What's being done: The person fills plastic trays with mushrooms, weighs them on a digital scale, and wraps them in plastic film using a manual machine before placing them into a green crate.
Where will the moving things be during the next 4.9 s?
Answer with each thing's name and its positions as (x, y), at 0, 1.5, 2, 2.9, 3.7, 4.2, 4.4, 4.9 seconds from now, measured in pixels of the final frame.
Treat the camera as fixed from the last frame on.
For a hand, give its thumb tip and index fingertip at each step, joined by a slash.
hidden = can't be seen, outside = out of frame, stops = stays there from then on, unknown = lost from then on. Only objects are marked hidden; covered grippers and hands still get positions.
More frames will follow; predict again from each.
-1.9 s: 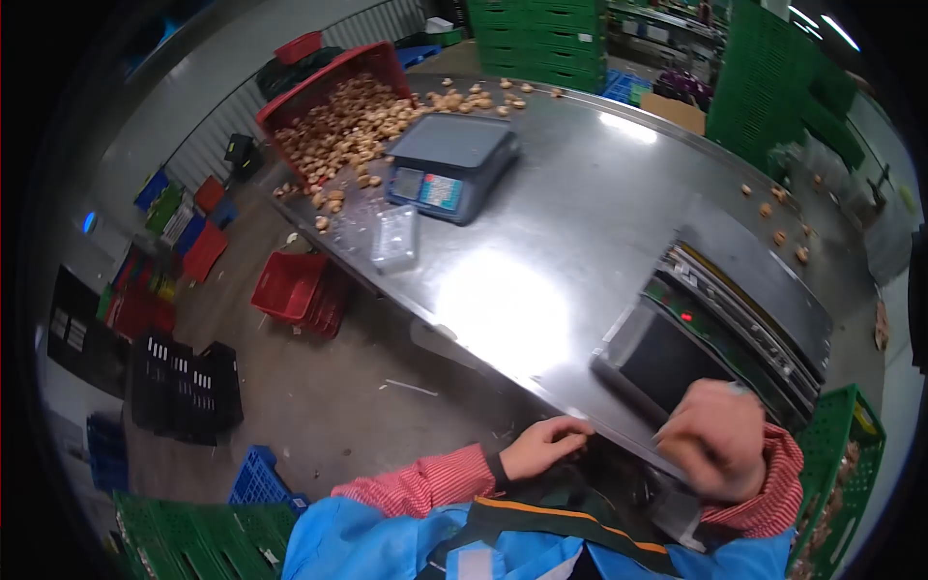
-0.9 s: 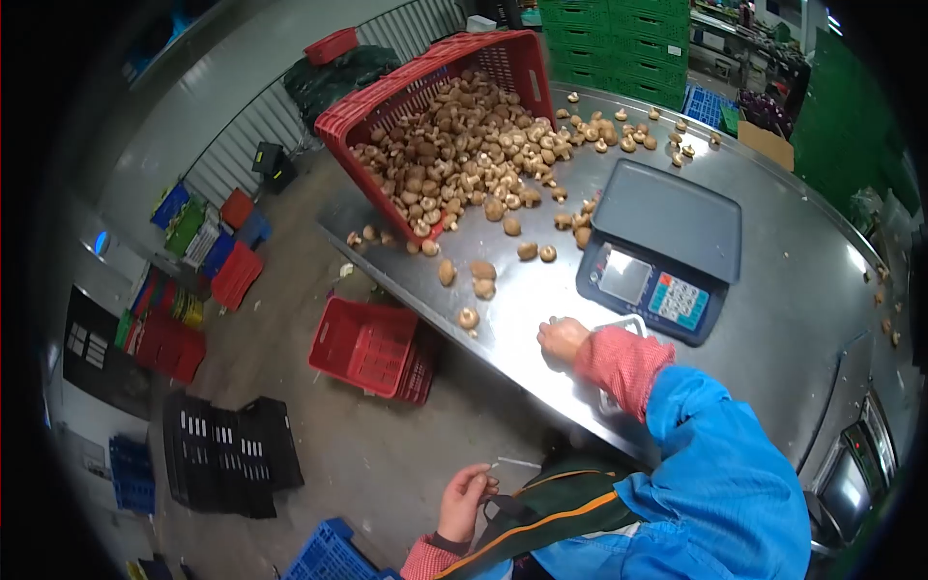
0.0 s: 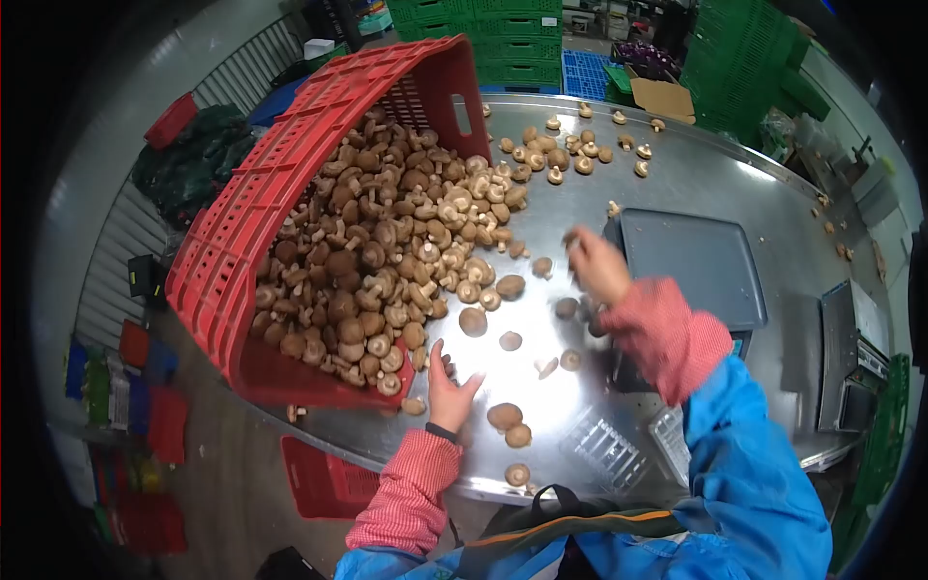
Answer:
clear plastic tray: (587, 283) (619, 279) (692, 251) (694, 253) (694, 253) (694, 253) (694, 253) (685, 257)
brown mushroom: hidden hidden (703, 296) (704, 306) (689, 245) (682, 242) stops
brown mushroom: hidden (663, 239) (729, 250) (763, 297) (752, 309) (722, 258) (714, 258) (714, 258)
left hand: (482, 374)/(441, 342) (607, 247)/(589, 236) (700, 226)/(677, 208) (660, 262)/(656, 256) (651, 253)/(650, 246) (700, 250)/(683, 217) (700, 244)/(685, 210) (663, 280)/(647, 268)
right hand: (572, 250)/(566, 243) (664, 251)/(646, 254) (722, 272)/(717, 278) (721, 299)/(717, 290) (751, 300)/(754, 298) (734, 263)/(735, 250) (734, 261)/(732, 244) (718, 238)/(712, 235)

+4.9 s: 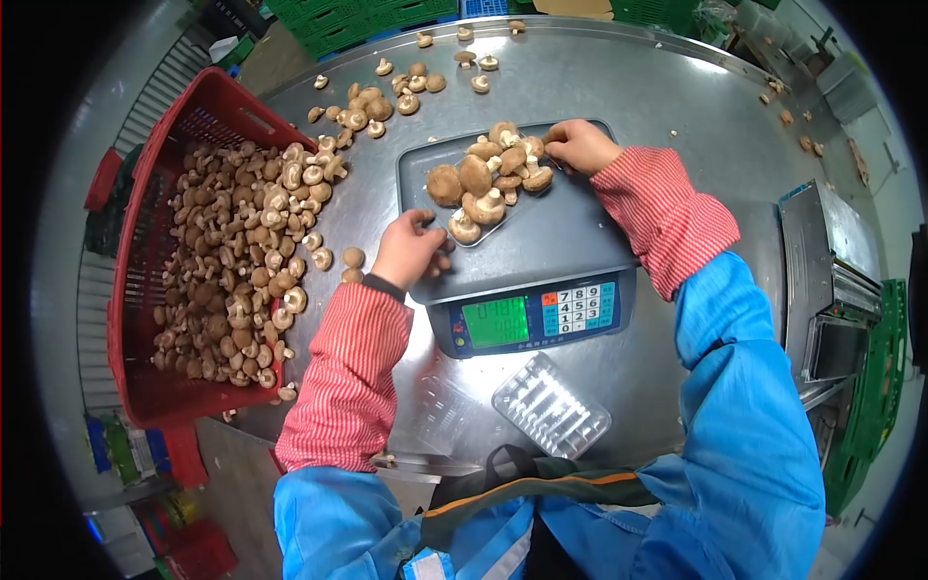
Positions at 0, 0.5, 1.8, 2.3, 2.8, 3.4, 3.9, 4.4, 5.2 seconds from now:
clear plastic tray: (492, 188) (658, 257) (752, 375) stops
clear plastic tray: hidden hidden (463, 435) (358, 319) (312, 208) (321, 235) (323, 296) (478, 218) (479, 207)
brown mushroom: (474, 175) (658, 253) hidden hidden hidden hidden hidden hidden hidden
brown mushroom: (536, 180) (693, 286) hidden hidden hidden hidden hidden hidden hidden
left hand: (443, 233)/(435, 219) (600, 282)/(591, 262) (409, 418)/(407, 415) (325, 420)/(283, 405) (274, 253)/(243, 216) (328, 260)/(306, 210) (296, 280)/(294, 266) (480, 207)/(453, 173) (408, 220)/(384, 186)
right hand: (552, 149)/(548, 145) (716, 263)/(710, 256) (459, 429)/(468, 412) (343, 294)/(346, 281) (326, 189)/(328, 181) (346, 201)/(341, 207) (350, 251)/(344, 258) (529, 188)/(522, 206) (576, 220)/(569, 231)

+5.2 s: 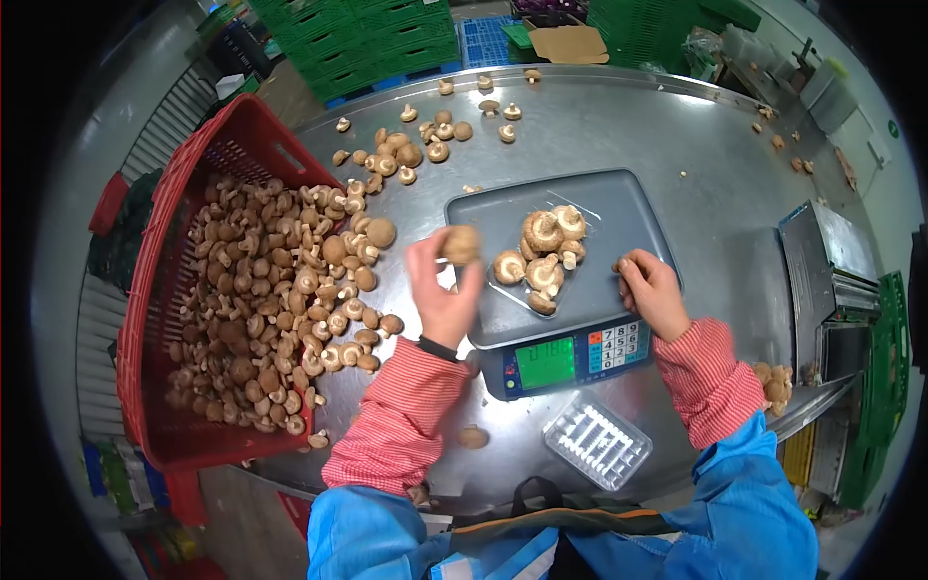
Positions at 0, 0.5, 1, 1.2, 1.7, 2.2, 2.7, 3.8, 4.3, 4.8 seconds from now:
clear plastic tray: (544, 254) (551, 255) (539, 260) (539, 260) (539, 260) (539, 260) (543, 260) (772, 341) stops
brown mushroom: (461, 245) (541, 263) (514, 255) (514, 255) (514, 255) (514, 255) (512, 251) (766, 332) hidden hidden
brown mushroom: hidden (428, 325) (435, 313) (421, 291) (582, 215) (581, 230) (581, 227) (788, 328) hidden hidden
left hand: (475, 265)/(452, 231) (560, 293)/(528, 242) (435, 321)/(426, 298) (430, 307)/(410, 278) (529, 280)/(499, 236) (433, 288)/(434, 274) (484, 284)/(479, 273) (743, 343)/(743, 335) (561, 405)/(555, 387) (541, 449)/(535, 435)
right hand: (623, 263)/(616, 273) (601, 218)/(599, 210) (644, 280)/(641, 272) (618, 292)/(613, 274) (581, 217)/(581, 206) (655, 245)/(648, 239) (605, 249)/(602, 251) (804, 344)/(801, 339) (600, 478)/(604, 476) (591, 485)/(592, 485)

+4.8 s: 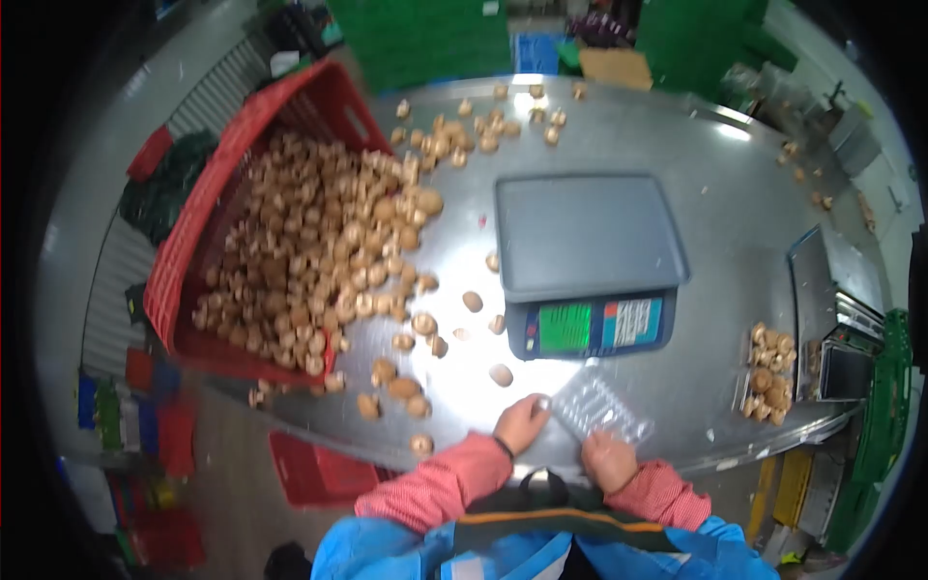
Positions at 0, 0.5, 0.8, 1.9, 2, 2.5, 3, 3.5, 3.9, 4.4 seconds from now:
clear plastic tray: hidden (554, 427) (492, 347) (398, 335) (398, 333) (427, 327) (548, 241) (566, 225) stops
brown mushroom: hidden hidden hidden hidden hidden hidden (543, 178) (577, 181) stops
left hand: (549, 411)/(545, 399) (503, 412)/(515, 403) (419, 427)/(374, 400) (397, 348)/(346, 315) (407, 351)/(357, 307) (366, 310)/(369, 305) (523, 197)/(522, 194) (482, 203)/(484, 196) (427, 292)/(411, 266) (525, 261)/(512, 257)
right hand: (592, 452)/(594, 452) (543, 431)/(555, 402) (474, 328)/(469, 322) (394, 304)/(391, 309) (403, 300)/(395, 309) (450, 288)/(439, 299) (584, 220)/(576, 234) (628, 203)/(633, 206) (622, 178)/(622, 182) (623, 183)/(623, 180)

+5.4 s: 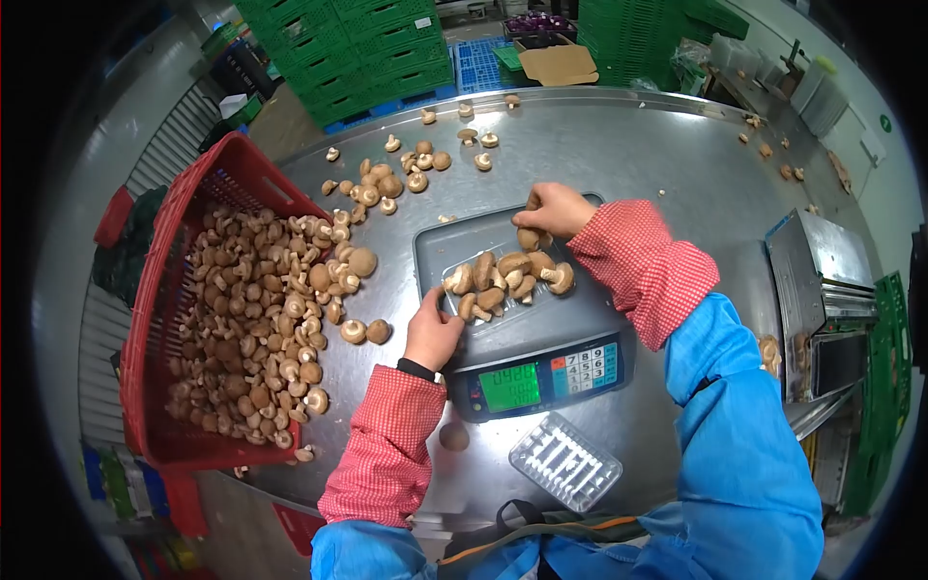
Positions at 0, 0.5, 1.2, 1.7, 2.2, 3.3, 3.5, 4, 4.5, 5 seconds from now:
clear plastic tray: (500, 281) (505, 283) (728, 304) (741, 304) stops
clear plastic tray: hidden hidden hidden hidden (587, 458) (566, 454) (566, 455) (563, 456) (519, 472) (501, 442)
brown mushroom: (531, 236) (533, 245) (765, 282) (773, 286) (802, 298) hidden hidden hidden hidden hidden
left hand: (456, 318)/(443, 290) (458, 319)/(453, 297) (699, 316)/(693, 299) (719, 313)/(714, 297) (613, 415)/(619, 400) (512, 475)/(505, 462) (518, 481)/(515, 477) (521, 475)/(522, 474) (520, 506)/(504, 450) (458, 473)/(472, 453)
right hand: (516, 219)/(535, 216) (569, 242)/(575, 239) (759, 299)/(760, 297) (773, 304)/(773, 304) (570, 498)/(571, 491) (552, 494)/(555, 495) (550, 496)/(557, 496) (545, 498)/(552, 498) (520, 517)/(522, 510) (464, 503)/(472, 495)

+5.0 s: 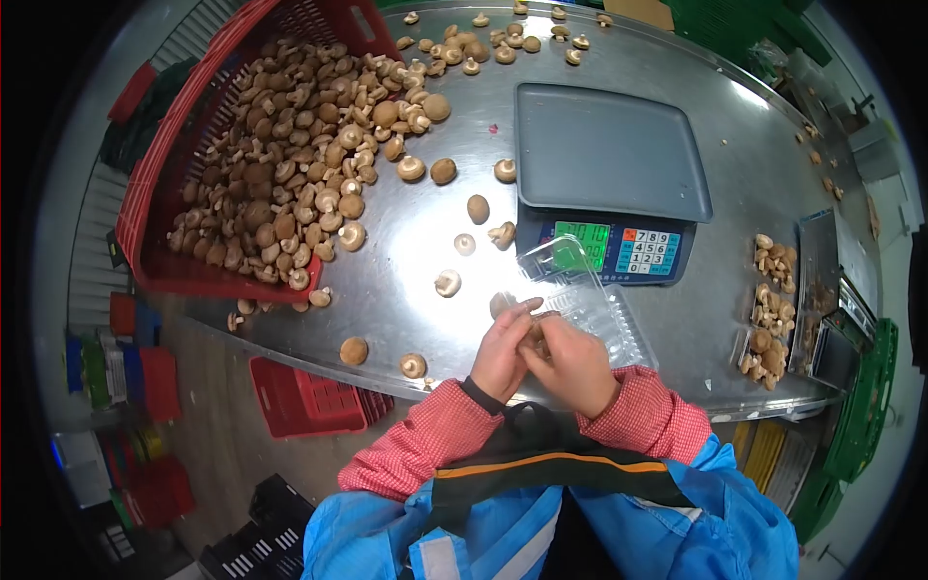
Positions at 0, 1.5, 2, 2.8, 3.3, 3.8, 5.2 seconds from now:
clear plastic tray: (566, 297) (448, 337) (458, 344) (460, 344) (463, 345) (461, 345) (475, 345)
left hand: (526, 315)/(539, 299) (450, 338)/(424, 290) (464, 340)/(443, 293) (465, 335)/(436, 288) (458, 332)/(443, 291) (456, 329)/(438, 289) (480, 332)/(451, 288)
right hand: (531, 348)/(543, 339) (441, 319)/(442, 326) (466, 325)/(460, 336) (464, 321)/(460, 330) (465, 320)/(461, 332) (464, 315)/(460, 325) (483, 322)/(478, 329)

